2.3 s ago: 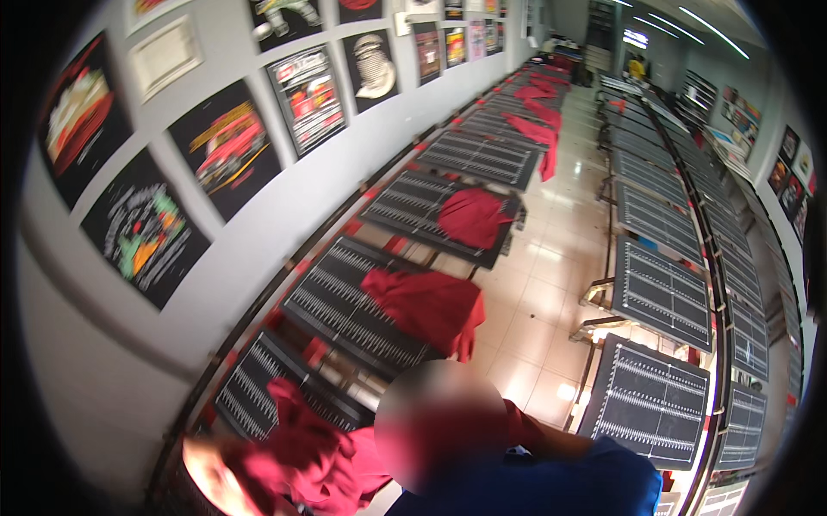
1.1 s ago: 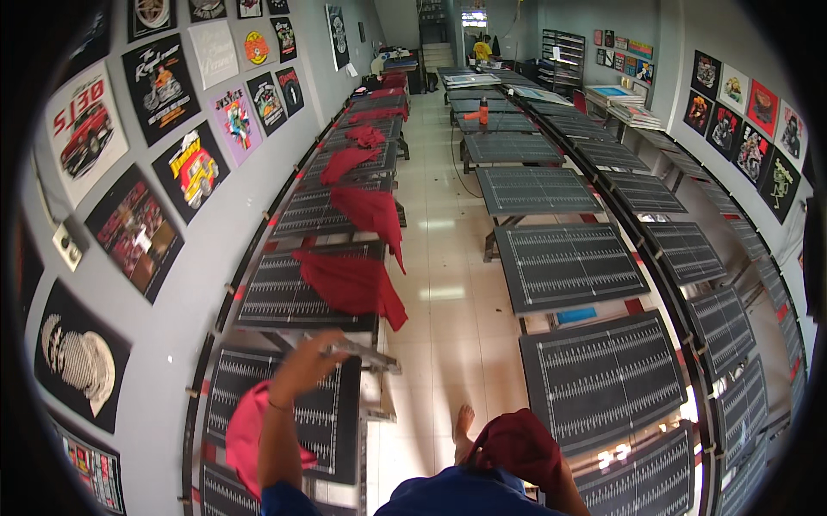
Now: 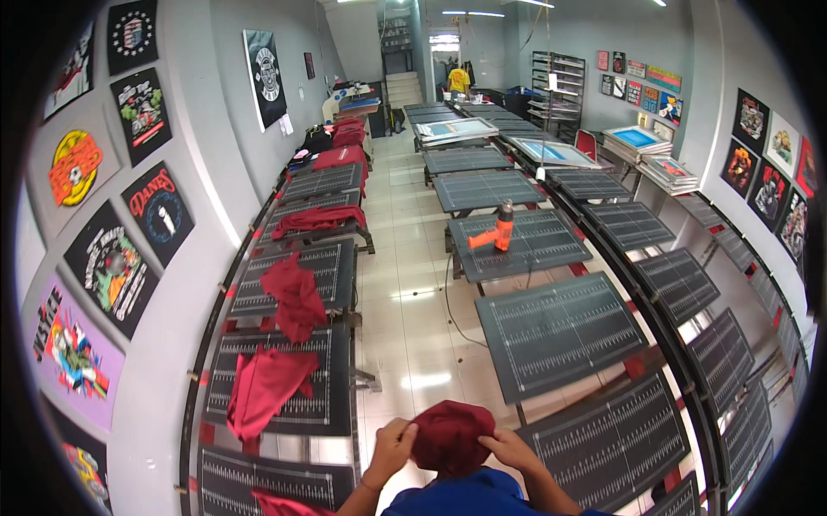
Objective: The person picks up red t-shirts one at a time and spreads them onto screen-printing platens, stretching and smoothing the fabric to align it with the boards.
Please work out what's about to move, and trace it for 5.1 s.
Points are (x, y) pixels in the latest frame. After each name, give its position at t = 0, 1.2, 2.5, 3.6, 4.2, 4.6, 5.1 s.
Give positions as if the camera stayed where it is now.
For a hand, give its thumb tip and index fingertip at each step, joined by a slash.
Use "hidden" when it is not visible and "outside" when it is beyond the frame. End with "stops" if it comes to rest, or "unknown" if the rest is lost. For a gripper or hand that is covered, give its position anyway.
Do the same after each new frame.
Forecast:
red t-shirt: (452, 436) (379, 175) (317, 140) (315, 117) (304, 145) (322, 111) (322, 177)
left hand: (413, 425)/(413, 430) (360, 174)/(366, 178) (299, 140)/(298, 140) (331, 127)/(325, 130) (270, 129)/(267, 129) (318, 115)/(317, 119) (353, 184)/(349, 184)
right hand: (479, 435)/(476, 440) (393, 169)/(392, 170) (317, 125)/(314, 126) (301, 89)/(298, 90) (289, 107)/(288, 109) (332, 93)/(328, 95) (356, 158)/(356, 160)

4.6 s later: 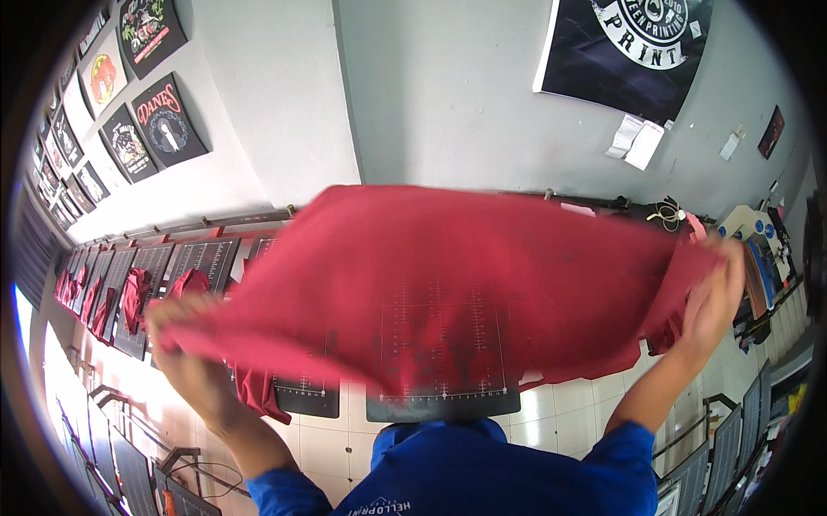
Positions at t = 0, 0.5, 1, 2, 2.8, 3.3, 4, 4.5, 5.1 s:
red t-shirt: (439, 284) (434, 326) (428, 330) (432, 370) (432, 355) (435, 354) (433, 345) stops
left hand: (190, 305)/(194, 306) (343, 419)/(346, 409) (357, 398)/(367, 410) (352, 460)/(355, 467) (373, 386)/(372, 385) (397, 293)/(393, 289) (397, 278)/(388, 278) (397, 276)/(389, 277) (383, 289)/(369, 271)
right hand: (719, 251)/(705, 232) (547, 393)/(542, 394) (516, 372)/(505, 377) (524, 442)/(525, 445) (503, 356)/(507, 346) (475, 290)/(477, 287) (471, 272)/(475, 273) (470, 271)/(474, 271) (486, 283)/(500, 267)

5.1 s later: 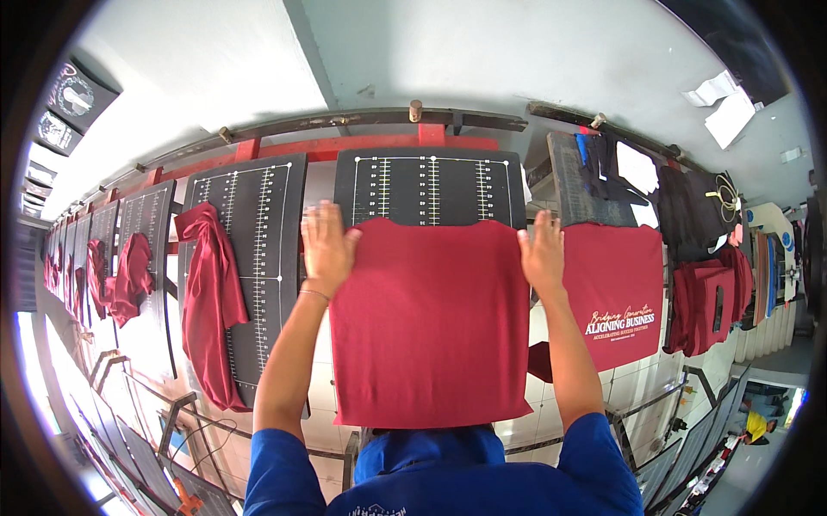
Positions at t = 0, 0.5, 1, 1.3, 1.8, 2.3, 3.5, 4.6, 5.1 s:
left hand: (360, 237)/(341, 210) (321, 231)/(328, 241) (321, 256)/(333, 260) (374, 248)/(369, 232) (329, 383)/(334, 394) (320, 393)/(317, 403) (325, 323)/(344, 326) (328, 375)/(346, 373) (328, 379)/(346, 377)
right hand: (511, 239)/(532, 216) (532, 241)/(525, 243) (531, 251)/(529, 249) (476, 246)/(479, 228) (533, 374)/(514, 378) (535, 397)/(527, 396) (531, 315)/(512, 319) (456, 314)/(468, 283) (433, 268)/(443, 229)

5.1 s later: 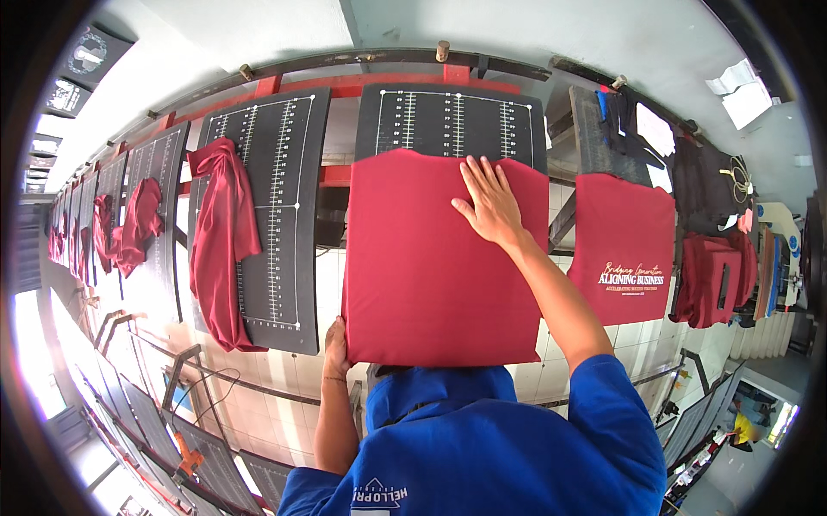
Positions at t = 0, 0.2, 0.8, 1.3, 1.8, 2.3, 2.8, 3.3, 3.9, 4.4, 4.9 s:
red t-shirt: (224, 239) (224, 239) (224, 239) (224, 239) (224, 239) (224, 239) (224, 239) (246, 251) (253, 259) (191, 289) (112, 193)
left hand: (339, 316)/(357, 314) (338, 314)/(357, 313) (346, 291)/(345, 298) (349, 323)/(332, 307) (433, 243)/(412, 210) (492, 350)/(496, 313) (320, 339)/(302, 319) (228, 330)/(229, 319) (220, 328)/(224, 338) (167, 319)/(139, 284) (161, 312)/(122, 278)
right hand: (454, 202)/(466, 164) (444, 212)/(459, 173) (388, 329)/(380, 289) (343, 288)/(336, 251) (467, 260)/(480, 224) (505, 185)/(518, 152) (371, 353)/(371, 321) (258, 313)/(260, 301) (301, 316)/(317, 298) (83, 298)/(78, 290) unknown

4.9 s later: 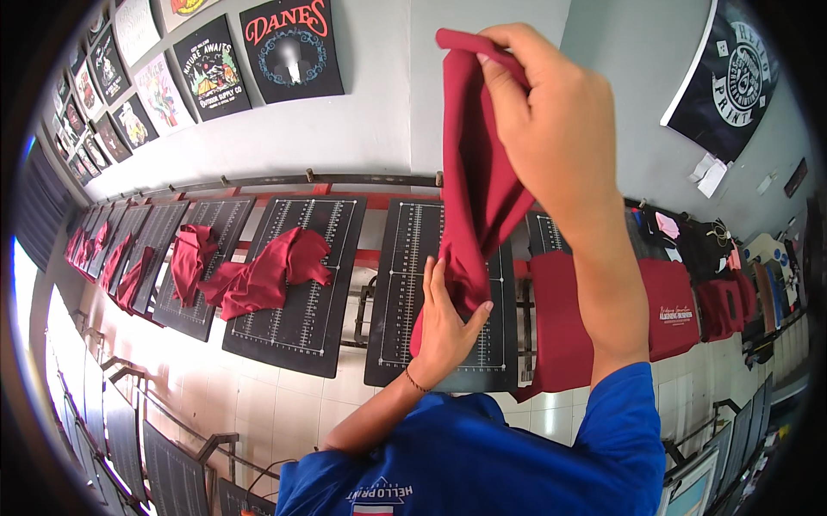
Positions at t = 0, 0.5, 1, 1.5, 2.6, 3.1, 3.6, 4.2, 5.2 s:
red t-shirt: (476, 193) (488, 201) (464, 151) (449, 285) (438, 321) (442, 363) (444, 339) (441, 331) (441, 327)
left hand: (480, 303)/(444, 263) (301, 230)/(293, 220) (250, 101)/(251, 90) (318, 368)/(328, 354) (346, 392)/(354, 398) (349, 433)/(348, 438) (404, 277)/(402, 265) (408, 251)/(401, 251) (413, 247)/(407, 239)
right hand: (489, 60)/(490, 51) (714, 50)/(702, 39) (711, 145)/(713, 145) (598, 368)/(594, 359) (521, 397)/(514, 397) (514, 445)/(513, 447) (491, 281)/(496, 265) (488, 256)/(492, 257) (484, 246)/(489, 242)

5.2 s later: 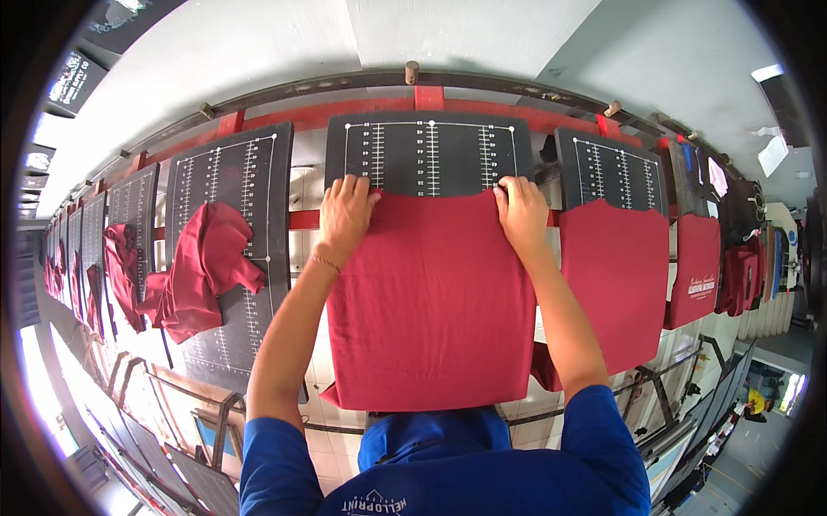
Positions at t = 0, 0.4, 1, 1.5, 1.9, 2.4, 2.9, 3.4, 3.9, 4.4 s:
left hand: (380, 198)/(369, 187) (333, 243)/(322, 229) (320, 356)/(338, 356) (324, 292)/(348, 292) (322, 215)/(318, 212) (486, 197)/(486, 195) (464, 222)/(462, 199) (324, 203)/(329, 212) (321, 285)/(341, 285) (329, 348)/(351, 346)
right hand: (497, 191)/(505, 185) (546, 223)/(561, 205) (543, 356)/(529, 348) (538, 296)/(516, 298) (547, 215)/(545, 218) (552, 216)/(551, 218) (531, 215)/(542, 209) (366, 241)/(374, 202) (544, 287)/(525, 285) (544, 332)/(521, 325)

